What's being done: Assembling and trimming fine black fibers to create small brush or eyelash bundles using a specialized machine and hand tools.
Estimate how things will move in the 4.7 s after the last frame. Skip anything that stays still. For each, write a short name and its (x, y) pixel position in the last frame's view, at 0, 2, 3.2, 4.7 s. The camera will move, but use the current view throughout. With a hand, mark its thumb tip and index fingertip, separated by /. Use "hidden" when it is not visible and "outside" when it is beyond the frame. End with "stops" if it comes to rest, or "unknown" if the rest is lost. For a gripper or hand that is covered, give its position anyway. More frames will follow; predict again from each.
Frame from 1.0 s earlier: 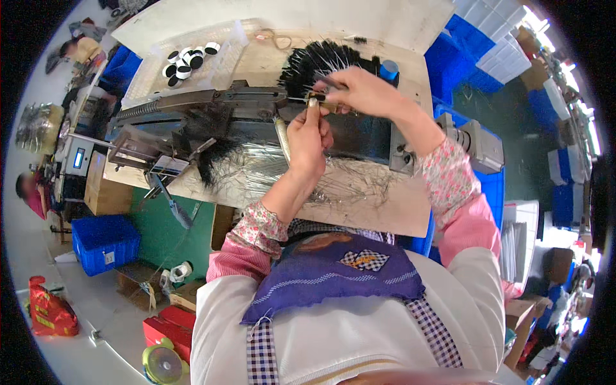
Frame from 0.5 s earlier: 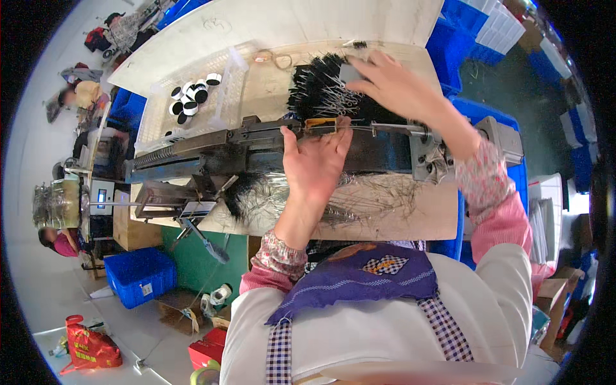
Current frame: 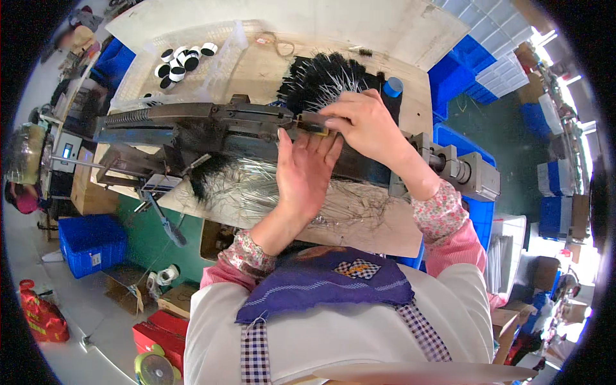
flat gray metal plate: (316, 119) (363, 217) (385, 142) (338, 119)
yellow fiber holder: (314, 129) (359, 162) stops
left hand: (278, 127)/(322, 118) (260, 216)/(261, 191) (273, 180)/(280, 174) (271, 123)/(280, 111)
right hand: (333, 123)/(329, 117) (365, 222)/(365, 214) (392, 155)/(385, 139) (324, 126)/(320, 115)

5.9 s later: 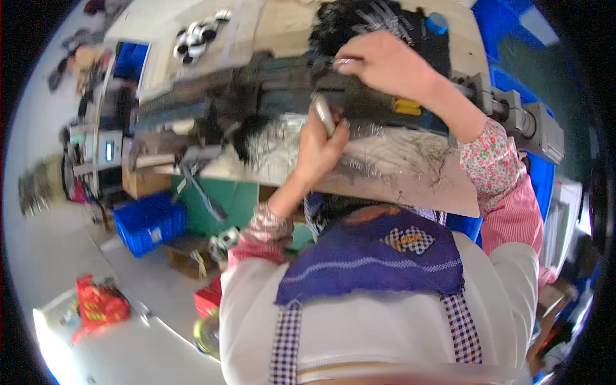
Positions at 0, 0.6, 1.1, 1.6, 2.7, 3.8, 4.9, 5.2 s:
flat gray metal plate: (346, 62) (399, 114) (433, 160) (362, 61) (357, 62) (352, 59) (449, 177) (447, 175)
yellow fiber holder: (406, 107) (401, 102) (428, 171) (370, 72) (349, 70) (351, 70) (388, 99) (388, 99)
white-wrapped clamp lever: (324, 116) (329, 129) stops
left hand: (345, 124)/(335, 114) (226, 135)/(238, 131) (394, 78)/(397, 96) (358, 71)/(369, 82) (304, 79)/(358, 69) (296, 74)/(354, 70) (393, 131)/(404, 115) (240, 178)/(213, 167)
right hand: (345, 67)/(342, 59) (413, 94)/(413, 91) (435, 162)/(438, 151) (369, 66)/(354, 59) (374, 61)/(367, 57) (372, 54)/(362, 47) (440, 179)/(445, 169) (438, 176)/(447, 176)

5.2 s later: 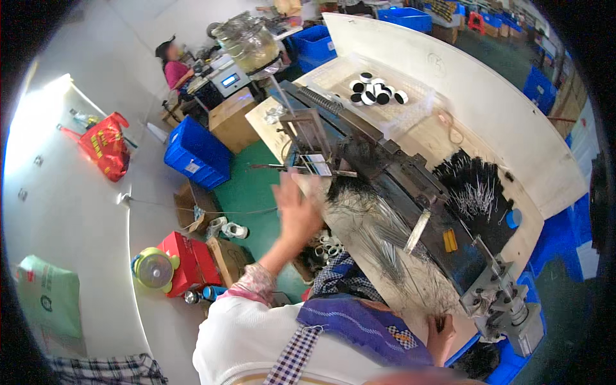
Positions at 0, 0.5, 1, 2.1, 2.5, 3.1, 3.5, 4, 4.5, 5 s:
flat gray metal plate: (439, 323) (485, 319) hidden (475, 234) (464, 215) (442, 197) (537, 184) (529, 213) (522, 197) (443, 263)
white-wrapped clamp lever: (417, 232) (417, 232) (417, 232) (417, 232) (415, 219) (411, 199) (410, 218) (402, 229) (415, 221) (413, 219)
left hand: (316, 203)/(313, 177) (354, 218)/(345, 184) (406, 241)/(403, 253) (460, 241)/(454, 239) (438, 195)/(445, 197) (412, 184)/(426, 207) (410, 230)/(415, 222) (407, 244)/(409, 234) (414, 237)/(420, 230) (335, 172)/(345, 185)
right hand: (433, 320)/(438, 324) (483, 308)/(486, 307) (488, 242)/(487, 233) (468, 243)/(476, 233) (457, 218)/(461, 206) (440, 203)/(441, 196) (533, 186)/(536, 187) (527, 220)/(530, 220) (512, 201)/(516, 211) (433, 268)/(437, 259)

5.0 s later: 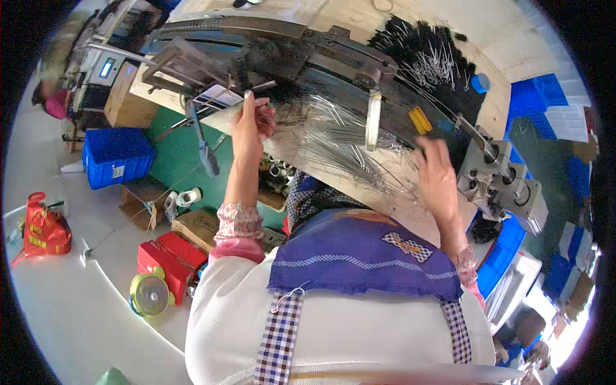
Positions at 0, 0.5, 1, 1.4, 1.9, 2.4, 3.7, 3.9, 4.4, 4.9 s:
flat gray metal plate: (422, 152) hidden hidden hidden hidden (434, 77) (420, 86) (422, 75) (413, 79) (428, 75)
yellow fiber holder: (420, 120) (406, 123) (422, 123) (439, 123) (466, 124) (421, 94) (410, 86) stops
left hand: (248, 93)/(266, 101) (243, 98)/(253, 101) (439, 110)/(439, 127) (433, 110)/(433, 125) (406, 86)/(412, 103) (404, 86)/(415, 104) (373, 63)/(426, 85) (367, 67)/(421, 85) stops
right hand: (411, 160)/(413, 148) (411, 127)/(421, 121) (418, 135)/(423, 128) (427, 136)/(429, 130) (478, 125)/(474, 114) (424, 85)/(415, 78) (435, 104)/(426, 90) (434, 86)/(430, 75) (426, 90)/(421, 81) (437, 80)/(434, 71)

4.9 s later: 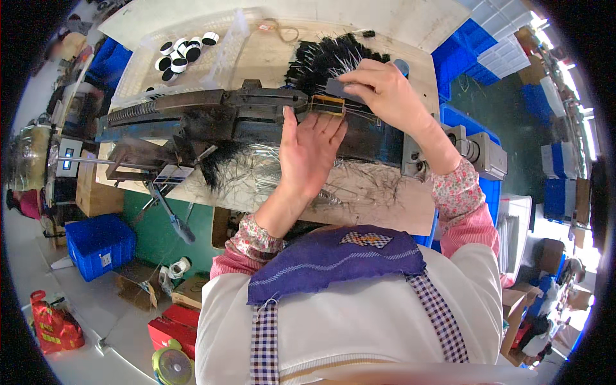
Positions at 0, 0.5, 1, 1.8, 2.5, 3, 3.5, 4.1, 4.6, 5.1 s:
flat gray metal plate: (339, 89) (333, 99) (339, 92) (371, 196) (394, 196) (414, 183) (350, 113) (446, 67) (402, 47) (364, 108)
yellow fiber holder: (327, 105) (327, 105) (326, 104) (351, 124) (363, 134) stops
blue-handled feeder lever: (182, 229) (182, 229) (182, 229) (182, 229) (144, 233) (182, 232) stops
small black wire-stem brush: hidden hidden hidden (344, 114) (344, 114) (344, 114) (380, 69) (413, 31) (393, 33) (379, 35)
U-shaped thin wire: hidden hidden hidden hidden hidden hidden (282, 111) (307, 175) (346, 171) (335, 134)
left hand: (284, 105)/(332, 102) (285, 108)/(329, 103) (286, 108)/(319, 121) (338, 123)/(349, 120) (152, 234)/(126, 232) (371, 203)/(368, 186) (298, 127)/(312, 143) (304, 181)/(316, 170) (337, 182)/(345, 179) (351, 117)/(343, 114)
right hand: (348, 90)/(343, 83) (345, 102)/(339, 95) (351, 99)/(353, 94) (374, 200)/(372, 190) (382, 197)/(385, 185) (397, 179)/(394, 170) (363, 118)/(356, 112) (425, 58)/(413, 52) (391, 51)/(394, 58) (366, 119)/(372, 108)

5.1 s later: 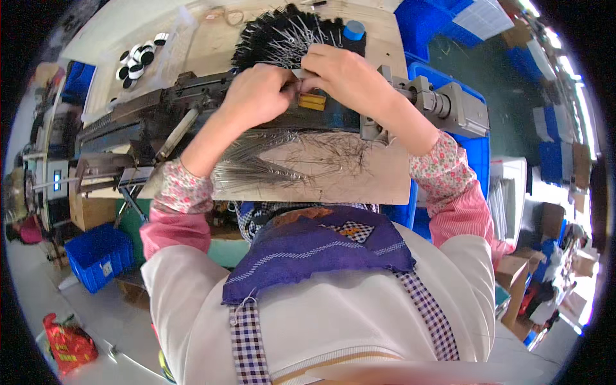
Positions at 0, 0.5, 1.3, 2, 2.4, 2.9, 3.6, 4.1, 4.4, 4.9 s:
flat gray metal plate: (302, 74) (283, 60) (255, 101) hidden hidden hidden hidden (274, 68) (253, 90) (260, 78)
yellow fiber holder: (312, 101) (312, 101) (312, 101) (312, 101) (314, 103) (295, 95) (261, 82) (270, 78) (261, 76) (263, 84)
white-wrapped clamp lever: (179, 133) (179, 132) (179, 131) (233, 128) (233, 128) (233, 128) (233, 128) (233, 128) hidden hidden
U-shaped thin wire: (274, 107) (246, 64) (260, 74) (271, 82) (271, 82) (271, 82) hidden hidden hidden hidden
left hand: (292, 87)/(285, 86) (217, 73)/(228, 58) (173, 110)/(189, 121) (168, 159)/(186, 161) (159, 163)/(169, 162) (309, 88)/(311, 103) (269, 86)/(282, 94) (238, 83)/(292, 71) (228, 91)/(293, 75) (216, 94)/(270, 76)
right hand: (306, 85)/(311, 73) (268, 71)/(268, 63) (266, 93)/(254, 86) (319, 136)/(304, 118) (324, 100)/(326, 95) (322, 113)/(322, 110) (283, 77)/(277, 73) (272, 64)/(271, 57) (289, 98)/(264, 85) (279, 75)/(273, 71)

